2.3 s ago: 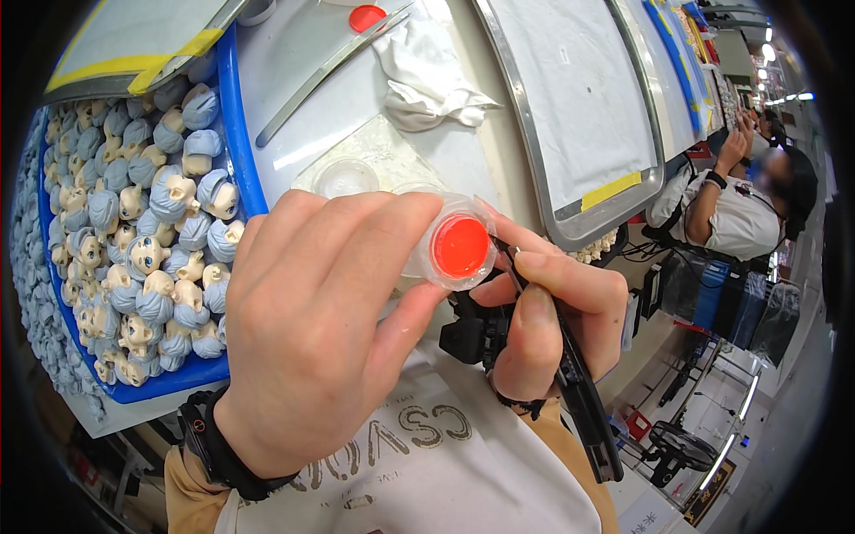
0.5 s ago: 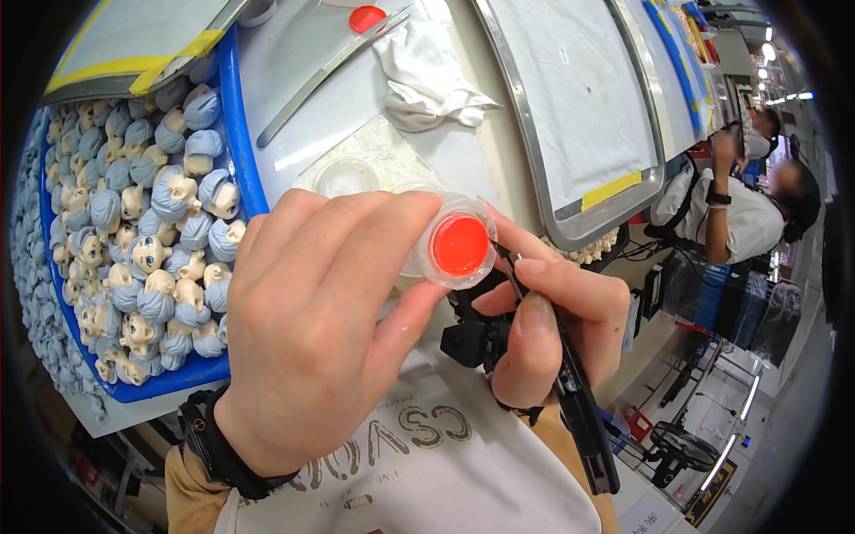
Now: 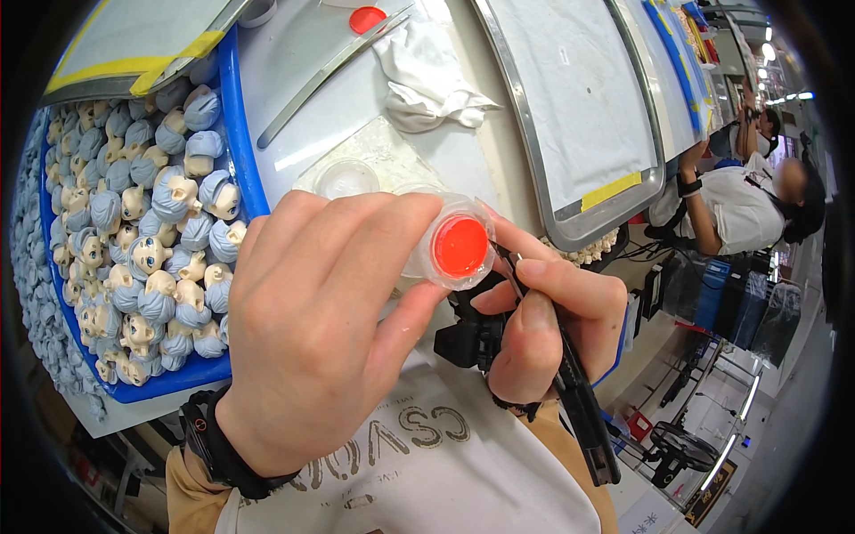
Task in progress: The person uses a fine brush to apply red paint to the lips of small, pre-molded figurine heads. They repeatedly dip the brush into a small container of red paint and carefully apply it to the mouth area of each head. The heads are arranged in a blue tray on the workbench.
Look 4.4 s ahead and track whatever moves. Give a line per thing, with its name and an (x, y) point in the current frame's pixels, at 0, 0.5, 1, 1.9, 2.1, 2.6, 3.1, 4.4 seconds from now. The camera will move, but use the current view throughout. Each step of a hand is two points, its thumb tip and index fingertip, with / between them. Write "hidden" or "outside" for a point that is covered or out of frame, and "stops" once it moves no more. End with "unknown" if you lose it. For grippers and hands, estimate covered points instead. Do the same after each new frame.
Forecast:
black utility knife: (568, 370) (580, 372) (584, 375) (581, 373) (597, 363) (614, 365) (622, 313) (594, 343)
left hand: (398, 289)/(419, 212) (403, 289)/(443, 151) (420, 287)/(468, 149) (424, 282)/(456, 168) (422, 285)/(453, 171) (423, 282)/(454, 174) (418, 284)/(450, 176) (431, 276)/(444, 191)
right hand: (519, 283)/(533, 263) (512, 291)/(524, 260) (514, 296)/(525, 260) (527, 293)/(537, 260) (537, 280)/(536, 255) (539, 267)/(522, 240) (567, 252)/(540, 225) (518, 261)/(518, 253)

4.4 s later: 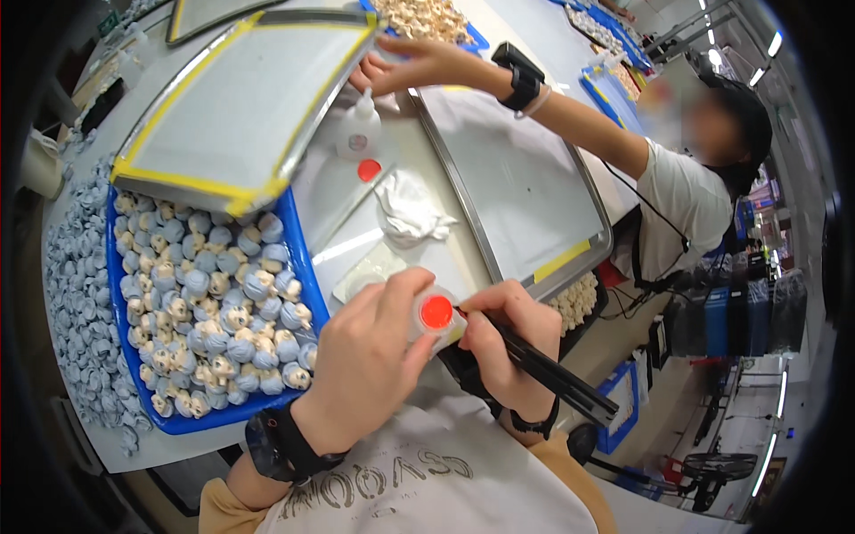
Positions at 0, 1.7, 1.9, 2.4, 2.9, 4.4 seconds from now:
black utility knife: (537, 363) (532, 347) (521, 352) (450, 361) (508, 347) (591, 340)
clear container with red cup top: (433, 314) (421, 319) (417, 314) (407, 311) (412, 313) (422, 314)
right hand: (474, 318)/(474, 314) (473, 317)/(464, 311) (464, 318)/(462, 312) (430, 322)/(444, 310) (462, 318)/(452, 300) (527, 295)/(540, 276)

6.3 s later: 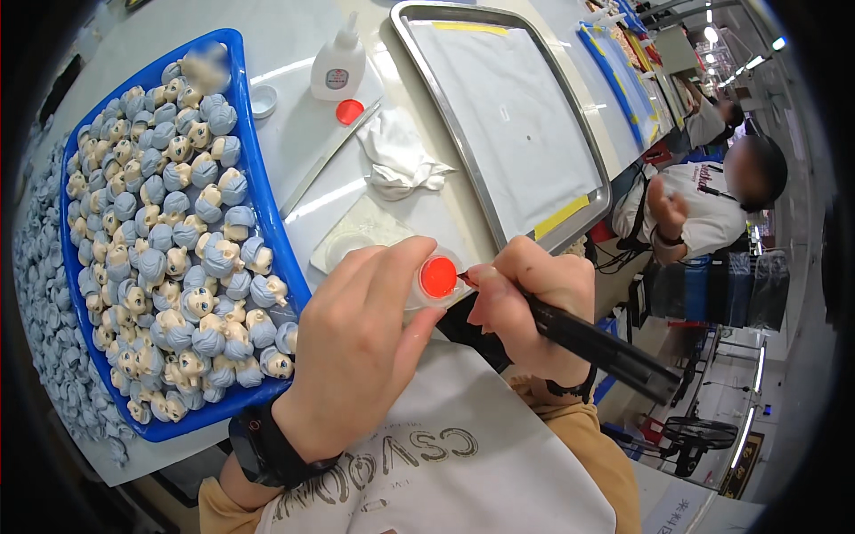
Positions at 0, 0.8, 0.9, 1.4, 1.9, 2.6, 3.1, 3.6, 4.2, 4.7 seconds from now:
black utility knife: (572, 334) (565, 314) (565, 300) (541, 365) (559, 335) (543, 334) (565, 353) (524, 322) (547, 334) (562, 329)
blue tray of figurine heads: (174, 240) (174, 240) (174, 240) (174, 240) (174, 240) (163, 248) (346, 112) (610, 72) (691, 80) (705, 94)
left hand: (426, 309)/(427, 244) (421, 313)/(422, 242) (421, 312)/(420, 243) (411, 374)/(395, 278) (185, 455)/(182, 408) (149, 431)/(138, 383) unknown
right hand: (484, 277)/(488, 291) (510, 269)/(495, 286) (510, 265)/(492, 283) (455, 294)/(480, 297) (486, 279)/(492, 292) (485, 289)/(487, 297) (474, 285)/(477, 286) (473, 278)/(468, 280) (480, 282)/(482, 285) (481, 272)/(487, 286)

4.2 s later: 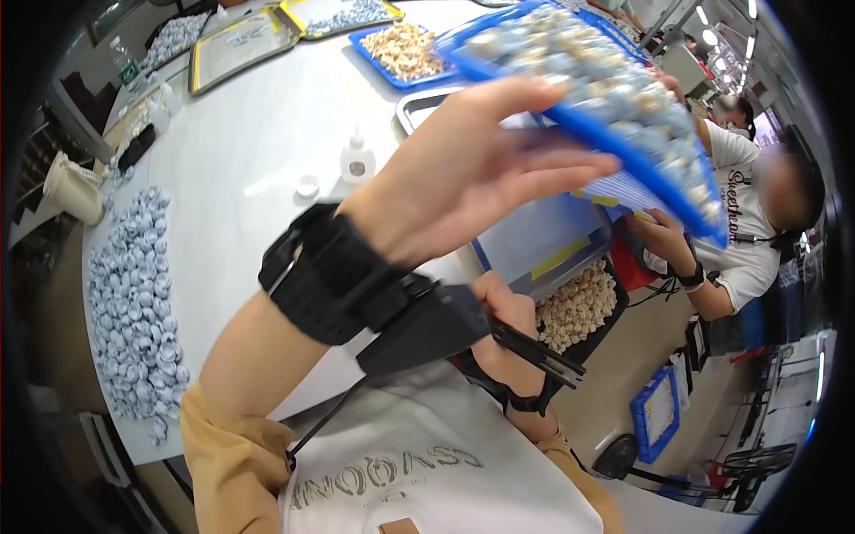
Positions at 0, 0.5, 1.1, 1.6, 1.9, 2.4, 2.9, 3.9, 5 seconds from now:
black utility knife: (524, 346) (526, 335) (516, 335) (515, 329) (499, 326) (486, 320) (477, 323) (502, 318) (507, 323)
left hand: (560, 79)/(584, 105) (401, 352)/(385, 272) (415, 338)/(413, 284) (407, 340)/(406, 285) (407, 335)/(398, 284) (403, 343)/(394, 288) (401, 336)/(402, 284) (415, 331)/(406, 282) (417, 331)/(409, 282)
right hand: (459, 303)/(464, 307) (455, 292)/(465, 306) (481, 299)/(469, 308) (515, 304)/(491, 299) (458, 311)/(460, 305) (452, 307)/(460, 304) (441, 277)/(448, 297) (453, 278)/(460, 304) (467, 276)/(468, 299)

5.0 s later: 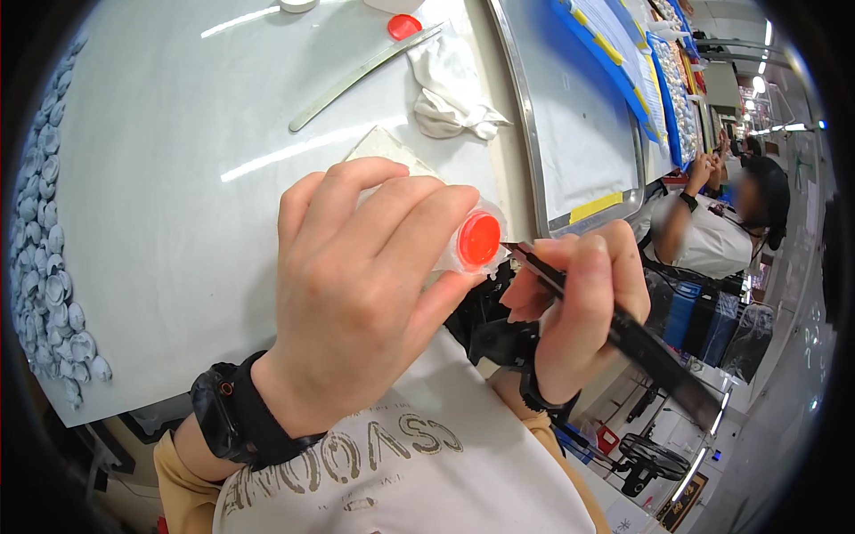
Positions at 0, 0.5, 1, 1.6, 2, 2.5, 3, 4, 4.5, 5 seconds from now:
black utility knife: (620, 330) (601, 348) (609, 331) (605, 338) (603, 345) (606, 351) (611, 360) (609, 325) (616, 303) (594, 361)
clear container with red cup top: (476, 239) (477, 238) (476, 239) (467, 238) (461, 238) (458, 232) (460, 233) (465, 231) stops
left hand: (440, 273)/(464, 201) (443, 272)/(468, 198) (442, 275)/(474, 199) (433, 273)/(465, 192) (431, 277)/(464, 194) (434, 265)/(455, 187) (430, 259)/(453, 189) (446, 264)/(460, 187) stops
right hand: (580, 234)/(551, 259) (572, 248)/(535, 260) (589, 252)/(544, 256) (574, 271)/(548, 268) (547, 269)/(539, 276) (542, 268)/(540, 275) (549, 249)/(534, 264) (573, 250)/(544, 268) (584, 228)/(555, 258) (527, 254)/(535, 292)

